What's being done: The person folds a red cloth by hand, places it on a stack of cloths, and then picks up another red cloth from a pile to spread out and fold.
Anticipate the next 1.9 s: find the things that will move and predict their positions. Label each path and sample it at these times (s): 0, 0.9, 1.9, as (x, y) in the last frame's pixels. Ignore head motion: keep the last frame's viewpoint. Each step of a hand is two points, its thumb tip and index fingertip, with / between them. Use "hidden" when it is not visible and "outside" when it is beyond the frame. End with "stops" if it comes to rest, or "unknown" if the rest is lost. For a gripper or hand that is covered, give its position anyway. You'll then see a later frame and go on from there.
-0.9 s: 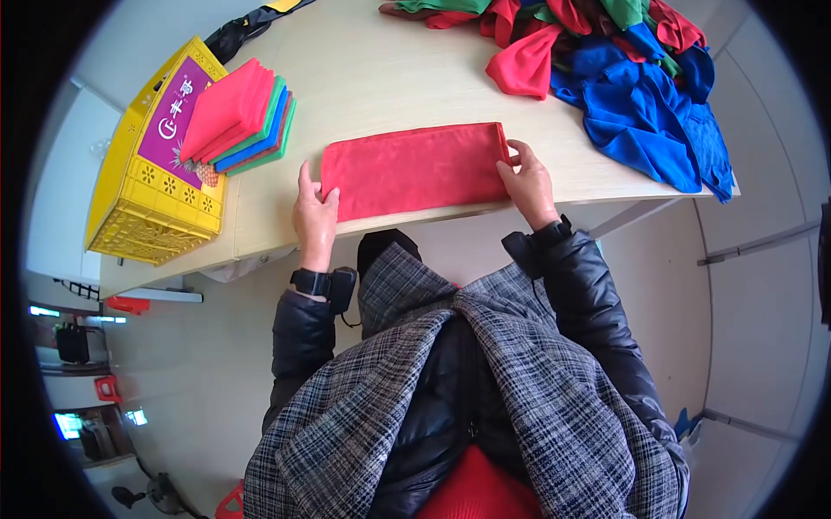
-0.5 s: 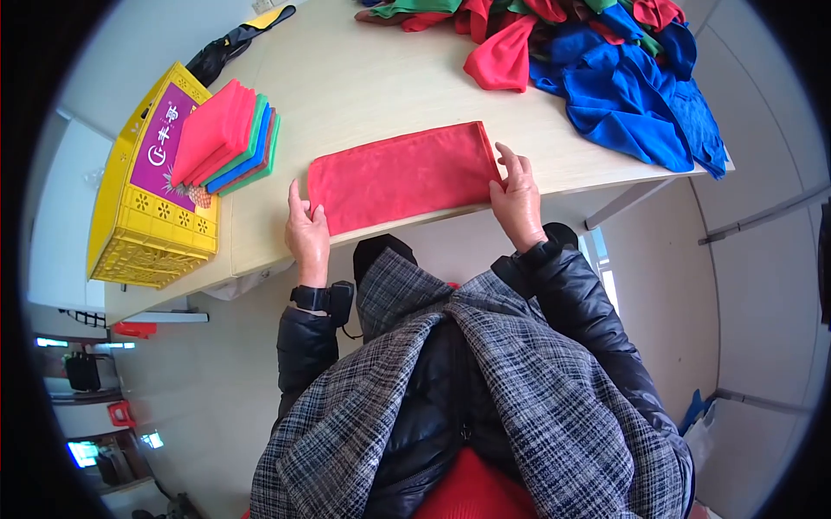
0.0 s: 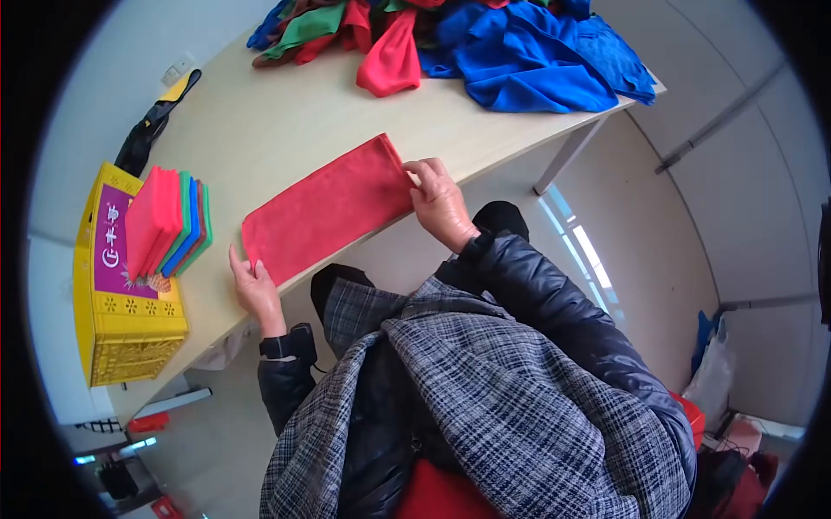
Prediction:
left hand: (258, 262)/(232, 245) (312, 231)/(298, 206) (314, 218)/(293, 194)
right hand: (420, 190)/(408, 167) (337, 208)/(341, 170) (353, 192)/(359, 154)

